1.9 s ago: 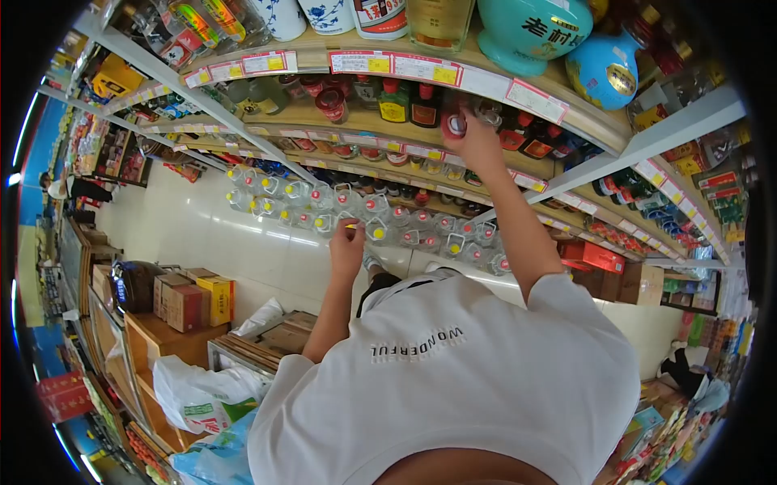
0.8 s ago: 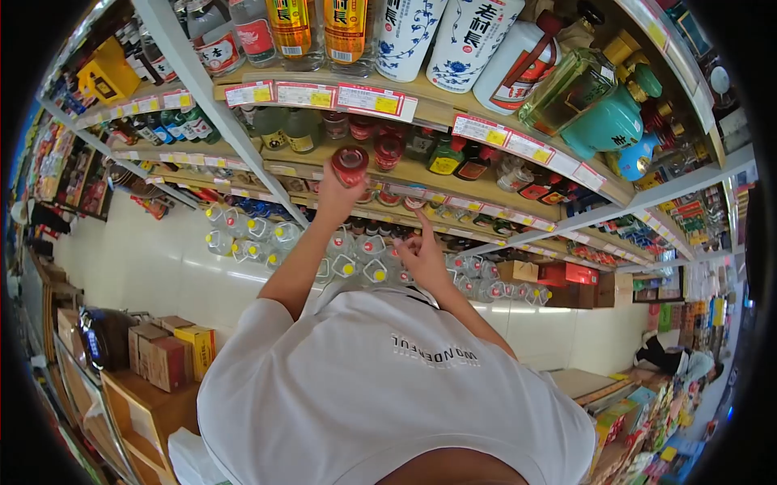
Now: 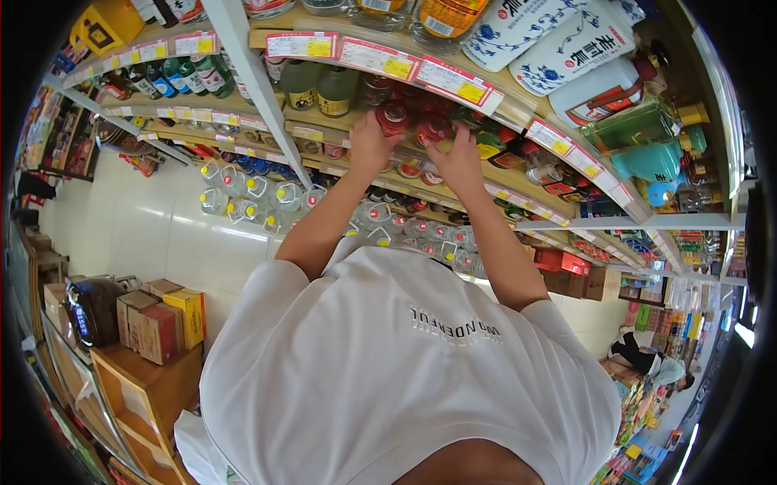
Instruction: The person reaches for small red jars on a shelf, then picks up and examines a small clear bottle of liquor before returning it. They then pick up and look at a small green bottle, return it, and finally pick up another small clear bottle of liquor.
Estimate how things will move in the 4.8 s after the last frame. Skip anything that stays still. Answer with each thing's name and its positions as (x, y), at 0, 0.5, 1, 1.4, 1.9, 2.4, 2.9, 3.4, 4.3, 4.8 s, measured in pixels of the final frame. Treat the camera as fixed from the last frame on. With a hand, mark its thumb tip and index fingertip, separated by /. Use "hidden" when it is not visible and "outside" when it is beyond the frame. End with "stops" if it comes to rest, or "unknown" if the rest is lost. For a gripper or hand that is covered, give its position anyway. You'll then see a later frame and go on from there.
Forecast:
small red jar: (433, 130) (420, 124) (422, 120) (421, 118) (422, 120) (429, 123) (430, 125) (435, 130) stops
left hand: (402, 138)/(380, 114) (393, 137)/(371, 116) (393, 136)/(373, 115) (394, 136)/(373, 116) (394, 136)/(373, 117) (398, 138)/(376, 114) (409, 142)/(389, 122) (410, 144)/(390, 113) (287, 253)/(273, 246) (297, 257)/(283, 248)
right hand: (430, 143)/(456, 122) (407, 137)/(445, 101) (410, 140)/(439, 102) (412, 134)/(448, 93) (413, 138)/(450, 104) (420, 139)/(453, 103) (425, 145)/(454, 101) (442, 147)/(469, 115) (490, 216)/(488, 211) (454, 332)/(452, 330)

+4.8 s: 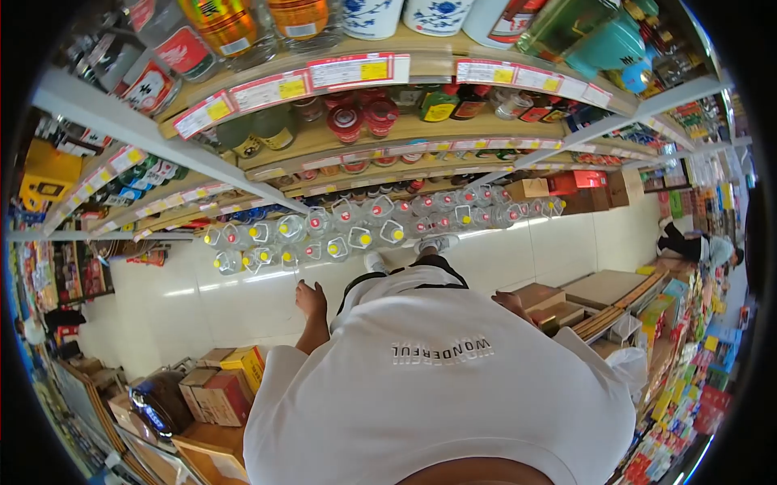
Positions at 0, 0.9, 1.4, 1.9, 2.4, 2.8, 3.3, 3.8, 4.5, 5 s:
left hand: (316, 284)/(301, 281) (350, 274)/(336, 270) (377, 309)/(367, 307) (357, 304)/(351, 304) (362, 326)/(358, 324) (383, 308)/(379, 306) (370, 325)/(367, 324) (372, 322)/(370, 321) (369, 329)/(366, 328) (364, 346)/(364, 345)
right hand: (494, 293)/(492, 292) (507, 300)/(506, 299) (504, 286)/(502, 286) (515, 319)/(513, 317) (522, 310)/(519, 310) (520, 319)/(517, 319) (521, 326)/(518, 325) (519, 319)/(516, 317) (517, 325)/(514, 324) (516, 317)/(513, 315)

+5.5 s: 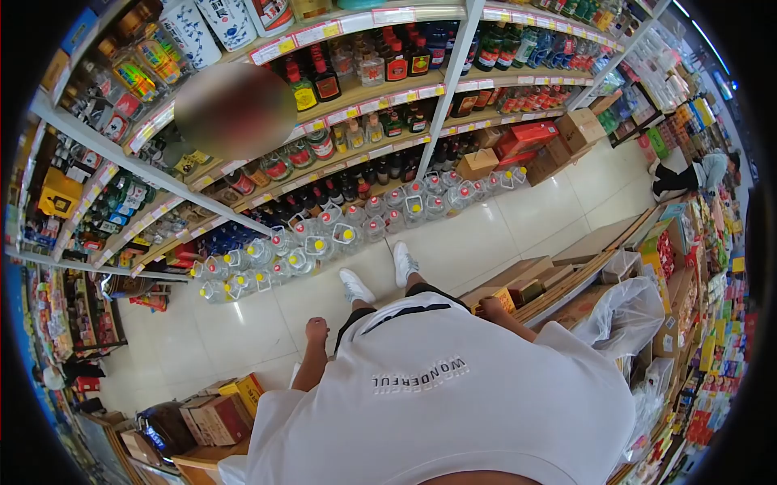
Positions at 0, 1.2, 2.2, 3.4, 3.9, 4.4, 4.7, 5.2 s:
small clear liquor bottle with gold cap: (371, 68) (371, 68) (369, 72) (331, 244) (329, 246) (333, 254) (334, 255) (333, 268)
left hand: (322, 319)/(323, 319) (327, 323)/(329, 324) (322, 332)/(323, 333) (338, 253)/(335, 235) (337, 254)/(334, 240) (311, 249)/(342, 250) (313, 248)/(341, 249) (312, 254)/(359, 260)
right hand: (477, 302)/(476, 303) (429, 197)/(432, 200) (358, 64)/(370, 53) (317, 223)/(316, 223) (316, 211)/(311, 224) (315, 209)/(309, 224) (317, 210)/(312, 224) (313, 224)/(326, 235)

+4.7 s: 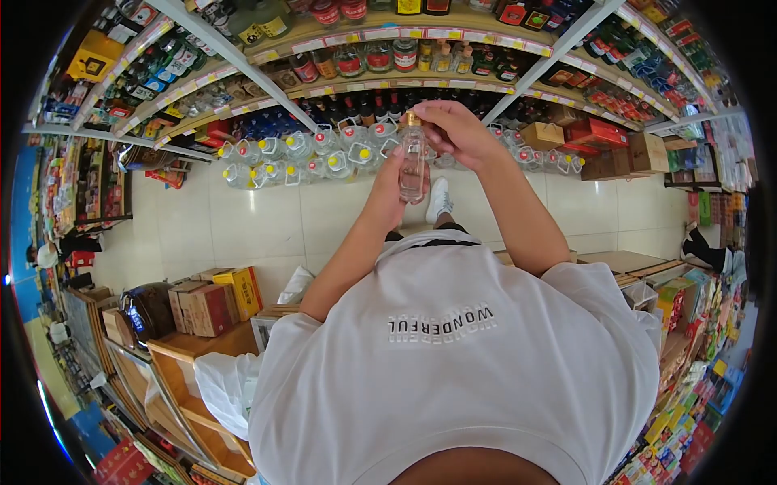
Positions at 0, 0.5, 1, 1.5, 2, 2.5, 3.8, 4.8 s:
small clear liquor bottle with gold cap: (413, 162) (414, 175) (411, 170) (444, 104) (475, 50) (482, 9) outside (490, 1)
left hand: (392, 147)/(422, 159) (395, 153)/(452, 176) (391, 148)/(443, 168) (417, 91)/(450, 101) (480, 65)/(475, 46) (487, 17)/(481, 4) (494, 10)/outside outside
right hand: (418, 107)/(404, 121) (412, 120)/(419, 137) (414, 158)/(414, 153) (447, 93)/(452, 87) (475, 50)/(483, 40) (513, 52)/(526, 38) (512, 6)/(525, 2) (522, 19)/(534, 7)

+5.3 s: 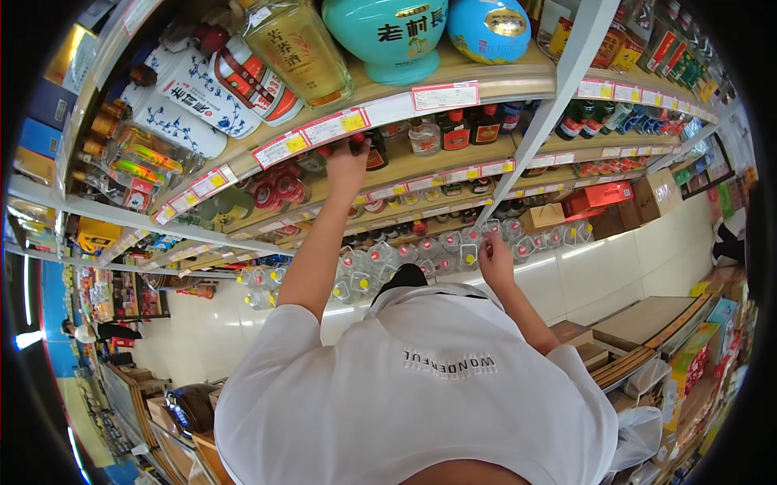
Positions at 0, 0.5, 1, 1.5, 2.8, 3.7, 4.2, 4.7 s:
small dark bottle with red cap: (371, 153) (372, 153) (384, 185) (408, 238) (377, 158) (371, 149) stops
left hand: (368, 142)/(355, 138) (373, 139)/(355, 139) (368, 182)/(366, 184) (372, 233)/(379, 223) (370, 144)/(356, 150) (369, 135)/(349, 137) (371, 139)/(349, 138) (368, 138)/(343, 134)
right hand: (483, 247)/(484, 236) (486, 259)/(488, 250) (475, 252)/(477, 241) (453, 249)/(449, 218) (441, 244)/(447, 227) (444, 252)/(449, 237) (435, 253)/(438, 237) (435, 254)/(438, 238)

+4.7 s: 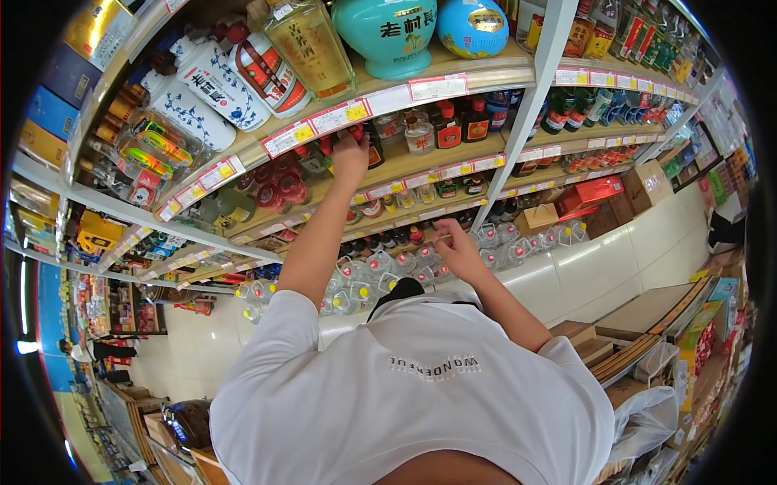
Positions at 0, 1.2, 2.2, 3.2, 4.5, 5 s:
left hand: (367, 136)/(344, 134) (369, 135)/(343, 130) (370, 139)/(350, 137) (351, 181)/(331, 175) (338, 172)/(320, 164) (340, 174)/(328, 165)
right hand: (435, 241)/(437, 226) (436, 242)/(437, 226) (432, 245)/(431, 230) (407, 250)/(406, 236) (372, 279)/(375, 267) (373, 276)/(376, 264)

